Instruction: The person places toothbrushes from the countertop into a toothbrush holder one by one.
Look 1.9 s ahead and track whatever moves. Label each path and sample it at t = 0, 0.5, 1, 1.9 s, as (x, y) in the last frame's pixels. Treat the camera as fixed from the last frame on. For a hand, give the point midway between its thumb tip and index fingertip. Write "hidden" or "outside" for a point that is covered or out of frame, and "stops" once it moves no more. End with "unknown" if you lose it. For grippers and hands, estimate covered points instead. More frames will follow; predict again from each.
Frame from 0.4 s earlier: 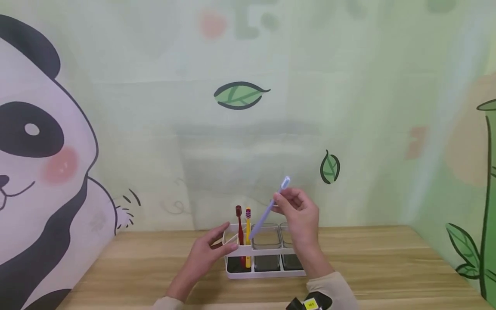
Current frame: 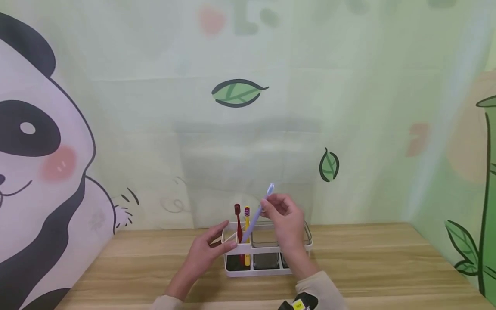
light purple toothbrush: (254, 220) (251, 228) (248, 235) (247, 238)
right hand: (259, 197) (252, 207) (247, 215) (245, 218)

